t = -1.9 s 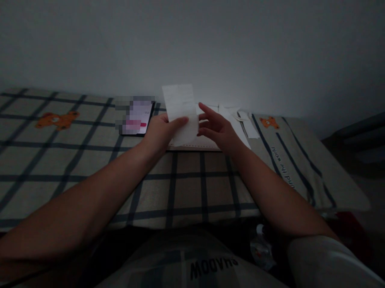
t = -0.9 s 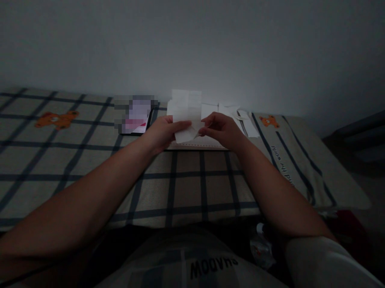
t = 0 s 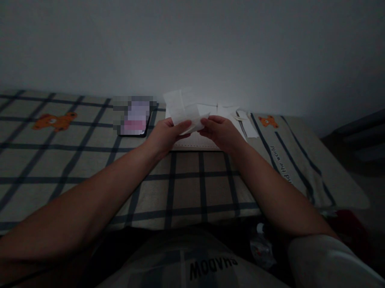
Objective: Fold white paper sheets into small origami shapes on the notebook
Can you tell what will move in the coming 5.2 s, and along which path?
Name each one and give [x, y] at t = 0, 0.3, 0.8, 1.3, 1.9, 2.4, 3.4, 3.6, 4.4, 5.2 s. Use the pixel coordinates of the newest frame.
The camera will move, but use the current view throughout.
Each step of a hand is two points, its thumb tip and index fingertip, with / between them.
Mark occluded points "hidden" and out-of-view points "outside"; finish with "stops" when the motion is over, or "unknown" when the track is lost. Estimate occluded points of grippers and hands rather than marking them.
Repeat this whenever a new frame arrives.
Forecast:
white folded paper sheet: [186, 112] [189, 127] [193, 145] [194, 147] [192, 142] [192, 140] [191, 139] [191, 139] [189, 139] [188, 152]
left hand: [194, 122]/[192, 120] [180, 110]/[167, 91] [197, 140]/[194, 143] [198, 139]/[196, 142] [195, 131]/[194, 134] [195, 130]/[195, 132] [193, 131]/[191, 134] [193, 132]/[192, 135] [191, 123]/[189, 124] [192, 132]/[191, 134]
right hand: [199, 120]/[200, 122] [200, 125]/[202, 127] [196, 132]/[197, 131] [194, 131]/[197, 131] [193, 121]/[197, 132] [198, 118]/[201, 132] [196, 122]/[201, 131] [197, 122]/[202, 132] [195, 124]/[202, 131] [190, 133]/[196, 138]

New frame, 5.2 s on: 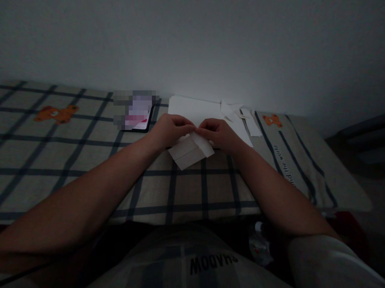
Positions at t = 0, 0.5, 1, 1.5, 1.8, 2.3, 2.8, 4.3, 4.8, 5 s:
white folded paper sheet: [190, 149] [190, 143] [193, 141] [191, 142] [188, 132] [207, 130] [204, 134] [205, 143] stops
left hand: [195, 128]/[193, 131] [189, 120]/[188, 126] [196, 127]/[190, 131] [195, 130]/[189, 133] [186, 115]/[181, 122] [184, 108]/[185, 113] [197, 124]/[197, 125] [201, 128]/[203, 124] stops
right hand: [193, 130]/[199, 135] [197, 126]/[204, 131] [198, 124]/[204, 130] [200, 120]/[204, 128] [206, 119]/[200, 115] [209, 111]/[209, 116] [205, 116]/[206, 116] [201, 123]/[205, 121] [199, 124]/[204, 122] [202, 124]/[204, 124]

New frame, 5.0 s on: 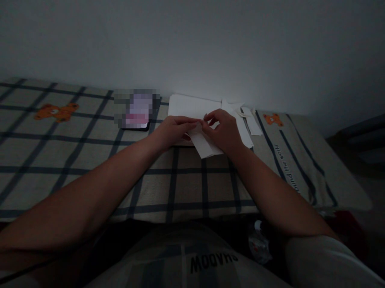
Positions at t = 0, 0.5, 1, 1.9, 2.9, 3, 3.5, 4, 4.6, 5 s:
white folded paper sheet: [203, 141] [201, 134] [196, 131] [193, 130] [191, 130] [191, 131] [191, 125] stops
left hand: [199, 126]/[201, 124] [196, 122]/[199, 122] [194, 125]/[196, 116] [193, 122]/[190, 110] [193, 125]/[191, 110] [192, 122]/[190, 107] [194, 121]/[190, 123] [191, 124]/[187, 126] stops
right hand: [203, 123]/[205, 122] [208, 119]/[209, 120] [206, 120]/[207, 121] [207, 122]/[211, 124] [197, 122]/[205, 118] [197, 122]/[203, 122] [197, 119]/[204, 124] [203, 121]/[200, 111] [206, 120]/[202, 120] [204, 122]/[201, 120]

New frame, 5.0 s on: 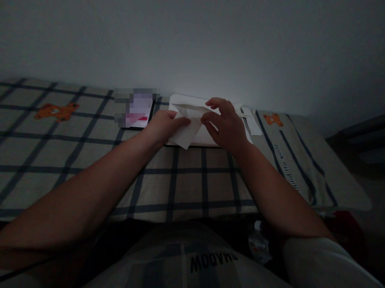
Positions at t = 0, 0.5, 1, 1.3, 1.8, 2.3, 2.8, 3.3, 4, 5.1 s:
white folded paper sheet: [188, 125] [190, 125] [188, 125] [187, 125] [188, 126] [187, 126] [186, 127] [186, 124] [195, 126] [199, 137]
left hand: [190, 122]/[188, 123] [191, 122]/[189, 124] [191, 122]/[192, 120] [191, 122]/[193, 119] [192, 122]/[192, 122] [192, 123]/[193, 120] [194, 123]/[194, 121] [190, 120]/[189, 118] [197, 123]/[192, 121] [199, 127]/[195, 131]
right hand: [204, 122]/[201, 120] [204, 119]/[199, 114] [203, 123]/[197, 115] [205, 124]/[197, 124] [207, 124]/[197, 126] [209, 124]/[197, 126] [207, 126]/[197, 128] [210, 128]/[200, 124] [202, 116]/[203, 122] [202, 123]/[202, 131]

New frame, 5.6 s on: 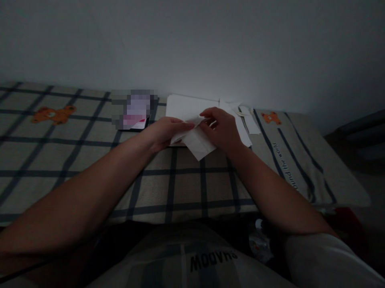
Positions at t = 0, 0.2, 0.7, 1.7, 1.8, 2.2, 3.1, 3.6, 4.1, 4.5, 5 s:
white folded paper sheet: [195, 138] [195, 137] [195, 137] [196, 134] [196, 135] [195, 139] [198, 138] [194, 142] [191, 147] [194, 142] [196, 139]
right hand: [201, 124]/[201, 121] [202, 122]/[207, 125] [203, 120]/[204, 120] [198, 115]/[199, 121] [197, 117]/[198, 122] [197, 117]/[199, 123] [198, 119]/[204, 123] [199, 121]/[202, 126] [196, 126]/[199, 128] [203, 120]/[206, 124] [197, 121]/[201, 125]

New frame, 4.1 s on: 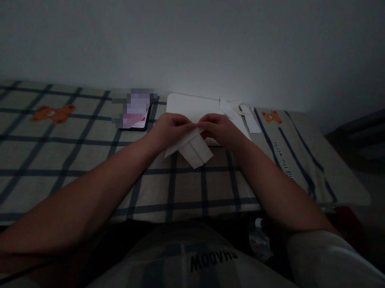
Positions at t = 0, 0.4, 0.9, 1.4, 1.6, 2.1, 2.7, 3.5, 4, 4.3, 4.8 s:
white folded paper sheet: [191, 146] [194, 141] [196, 138] [196, 129] [195, 134] [194, 127] [194, 133] [194, 130] [195, 127] [197, 132] [195, 138]
left hand: [195, 126]/[192, 132] [191, 121]/[190, 126] [195, 124]/[190, 130] [189, 118]/[187, 126] [190, 121]/[190, 128] [184, 112]/[186, 121] [187, 118]/[188, 127] [185, 116]/[185, 124] [184, 115]/[186, 122] [191, 125]/[188, 126] [195, 131]/[190, 135]
right hand: [196, 124]/[199, 127] [204, 119]/[207, 123] [198, 120]/[202, 124] [205, 115]/[208, 117] [199, 120]/[202, 123] [204, 120]/[201, 113] [202, 119]/[200, 118] [206, 121]/[201, 111] [205, 116]/[203, 112] [202, 118]/[202, 117] [198, 121]/[196, 118]

